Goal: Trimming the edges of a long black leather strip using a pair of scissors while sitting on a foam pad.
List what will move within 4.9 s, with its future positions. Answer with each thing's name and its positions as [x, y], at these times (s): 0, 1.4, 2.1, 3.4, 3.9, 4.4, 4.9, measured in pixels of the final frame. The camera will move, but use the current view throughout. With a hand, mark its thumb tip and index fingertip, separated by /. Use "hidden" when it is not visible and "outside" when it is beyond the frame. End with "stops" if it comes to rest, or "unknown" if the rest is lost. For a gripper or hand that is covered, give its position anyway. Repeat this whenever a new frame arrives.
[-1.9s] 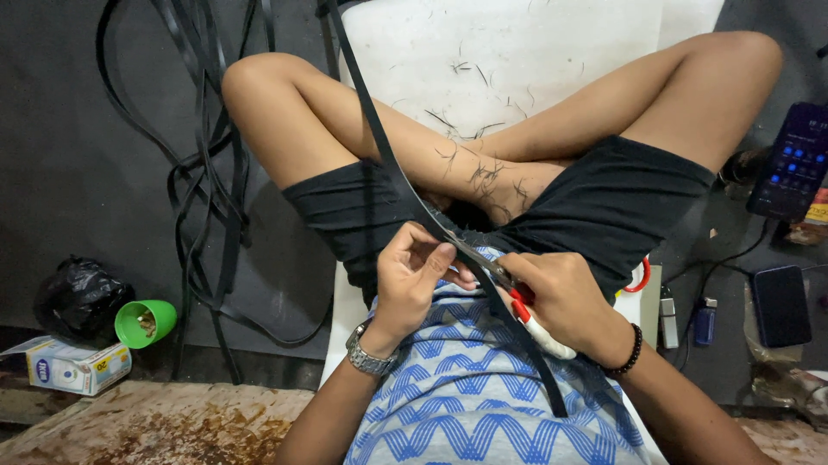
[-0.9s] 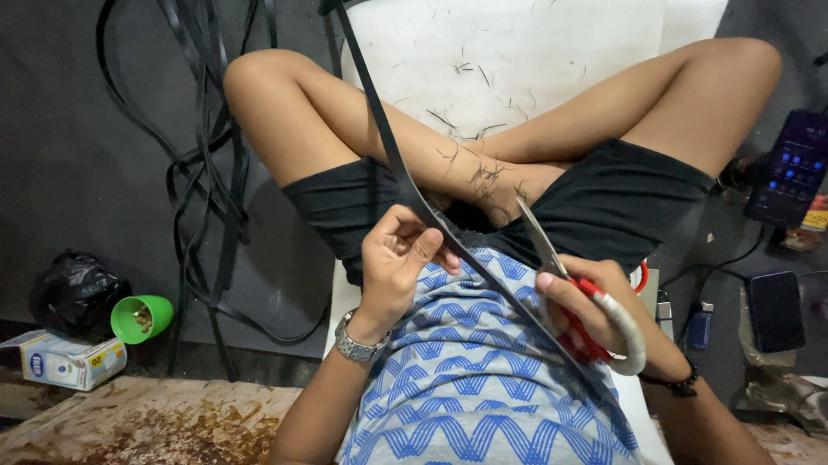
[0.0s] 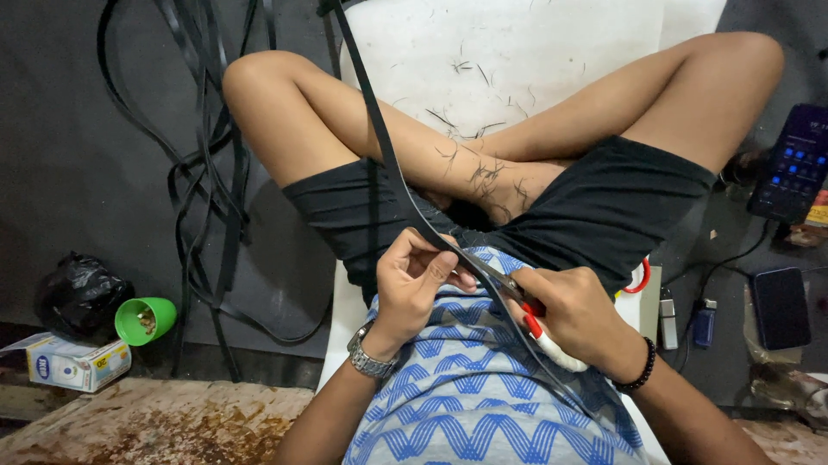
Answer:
long black leather strip: [401, 190] [414, 201] [412, 209] [416, 206] [442, 212] [416, 211] [421, 216]
scissors with red and white handles: [523, 307] [565, 286] [515, 299] [559, 286] [531, 307] [524, 300] [513, 297]
left hand: [452, 253]/[448, 252] [423, 225]/[423, 220] [440, 246]/[435, 246] [426, 223]/[420, 222] [445, 242]/[446, 236] [423, 230]/[424, 219] [437, 243]/[438, 233]
right hand: [510, 306]/[513, 296] [531, 286]/[531, 290] [497, 303]/[508, 296] [530, 287]/[528, 275] [509, 308]/[504, 299] [506, 307]/[508, 277] [498, 296]/[505, 289]

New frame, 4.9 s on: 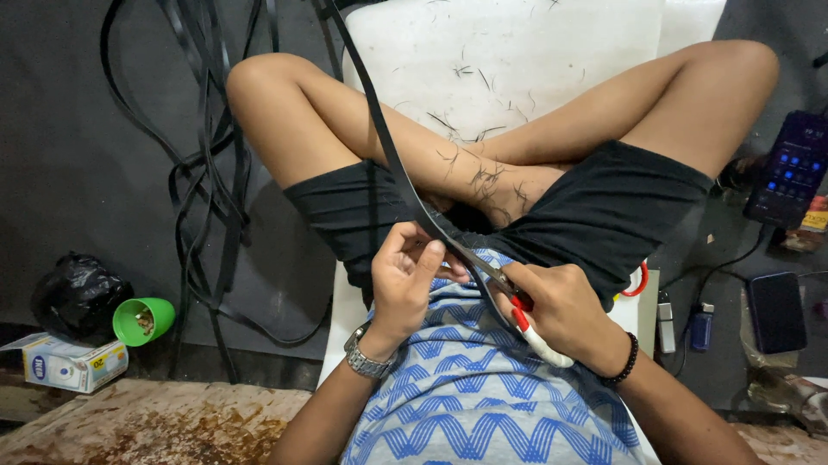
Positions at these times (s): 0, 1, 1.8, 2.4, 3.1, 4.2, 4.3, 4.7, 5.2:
left hand: [438, 244]/[439, 234] [438, 243]/[441, 236] [428, 235]/[428, 232] [444, 250]/[444, 244] [420, 232]/[422, 227] [430, 244]/[434, 236] [411, 229]/[418, 220] [425, 236]/[424, 238] [437, 245]/[435, 246]

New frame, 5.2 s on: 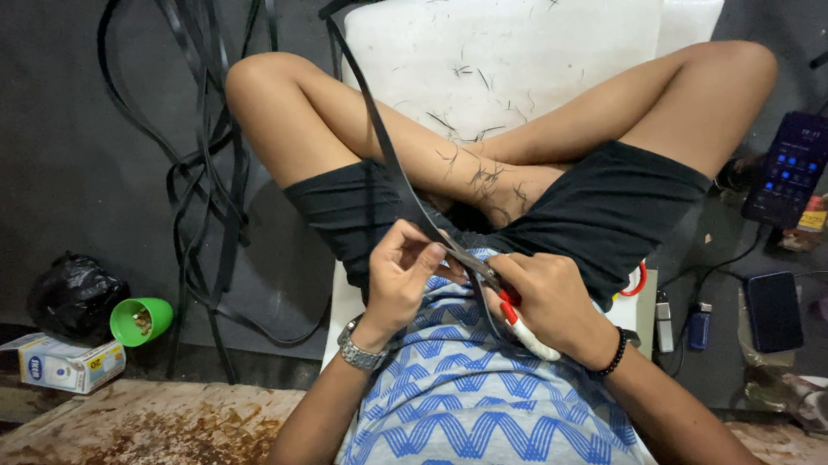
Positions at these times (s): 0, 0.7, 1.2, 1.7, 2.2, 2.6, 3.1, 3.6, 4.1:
long black leather strip: [426, 226] [442, 234] [432, 232] [425, 228] [437, 237] [442, 240] [435, 227] [427, 227] [437, 236]
left hand: [437, 245]/[435, 246] [446, 251]/[444, 251] [420, 227]/[419, 226] [438, 242]/[437, 242] [447, 250]/[445, 251] [412, 216]/[415, 219] [424, 226]/[425, 231] [434, 238]/[434, 244] [446, 251]/[447, 255]

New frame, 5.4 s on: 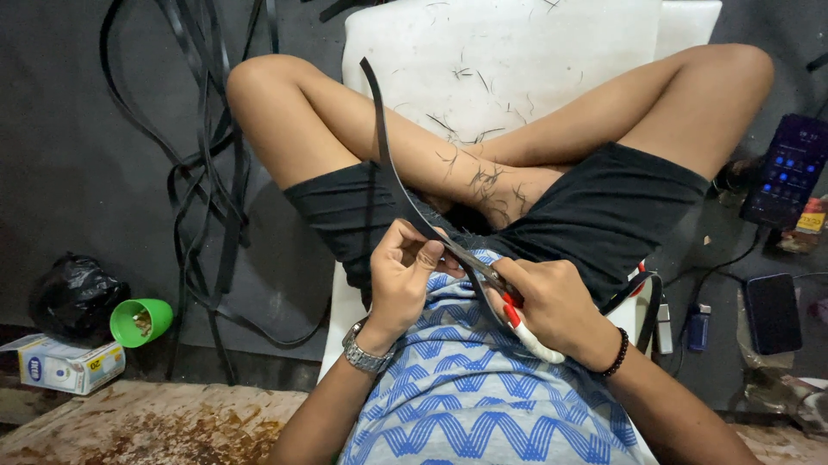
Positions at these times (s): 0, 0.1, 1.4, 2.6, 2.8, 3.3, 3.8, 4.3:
long black leather strip: [424, 229] [425, 228] [425, 230] [422, 227] [422, 229] [431, 235] [440, 242] [445, 249]
scissors with red and white handles: [505, 296] [505, 296] [505, 294] [514, 293] [506, 293] [504, 292] [513, 291] [525, 297]
left hand: [436, 239]/[433, 246] [437, 240]/[435, 245] [435, 243]/[435, 243] [420, 230]/[423, 227] [424, 234]/[424, 235] [443, 247]/[441, 246] [445, 252]/[444, 250] [413, 224]/[417, 219]
right hand: [489, 294]/[500, 289] [489, 293]/[501, 288] [488, 291]/[498, 282] [497, 292]/[503, 271] [489, 292]/[498, 281] [485, 289]/[497, 280] [494, 286]/[504, 283] [494, 290]/[496, 292]

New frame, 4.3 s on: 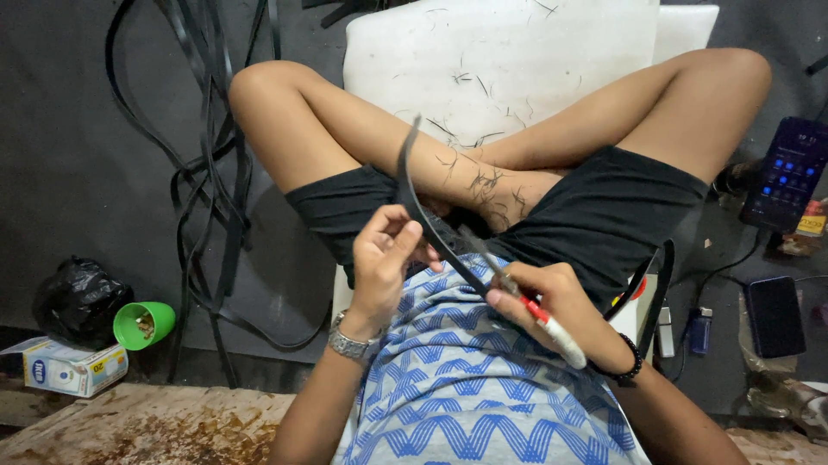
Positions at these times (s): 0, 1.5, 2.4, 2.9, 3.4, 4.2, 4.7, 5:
scissors with red and white handles: [524, 300] [504, 295] [512, 299] [504, 299] [501, 292] [504, 293] [512, 300] [532, 287]
left hand: [413, 227]/[417, 223] [449, 257]/[448, 258] [403, 225]/[402, 225] [424, 239]/[421, 241] [442, 251]/[439, 252] [457, 266]/[455, 265] [436, 244]/[438, 242] [391, 217]/[393, 215]
right hand: [494, 292]/[496, 295] [491, 289]/[501, 286] [492, 295]/[497, 280] [492, 296]/[494, 287] [486, 290]/[491, 279] [490, 290]/[501, 287] [485, 293]/[488, 290] [506, 286]/[508, 283]

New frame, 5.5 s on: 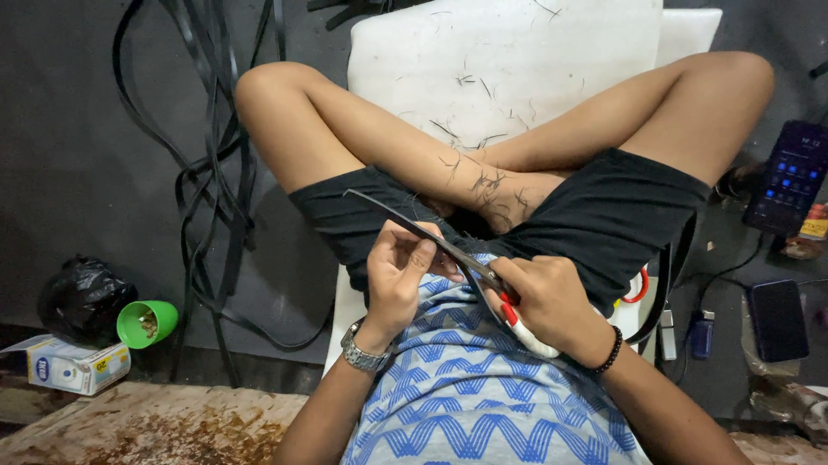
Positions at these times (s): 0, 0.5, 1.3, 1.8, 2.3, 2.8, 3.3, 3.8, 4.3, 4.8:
long black leather strip: [471, 282] [476, 286] [472, 287] [473, 292] [479, 297] [482, 299] [489, 301] [491, 303] [511, 299] [499, 275]
scissors with red and white handles: [502, 294] [504, 292] [502, 296] [500, 299] [503, 295] [505, 294] [507, 292] [510, 290] [601, 236] [618, 241]
left hand: [428, 237]/[429, 239] [444, 251]/[445, 252] [417, 234]/[421, 227] [412, 229]/[420, 231] [437, 245]/[442, 242] [446, 254]/[453, 254] [466, 266]/[469, 274] [468, 271]/[472, 278] [459, 257]/[466, 252] [474, 244]/[480, 243]
right hand: [490, 293]/[495, 283] [488, 289]/[494, 280] [487, 293]/[491, 283] [488, 294]/[493, 285] [484, 289]/[491, 275] [492, 291]/[498, 279] [491, 288]/[500, 280] [496, 286]/[502, 278] [586, 246]/[608, 220] [526, 281]/[505, 272]

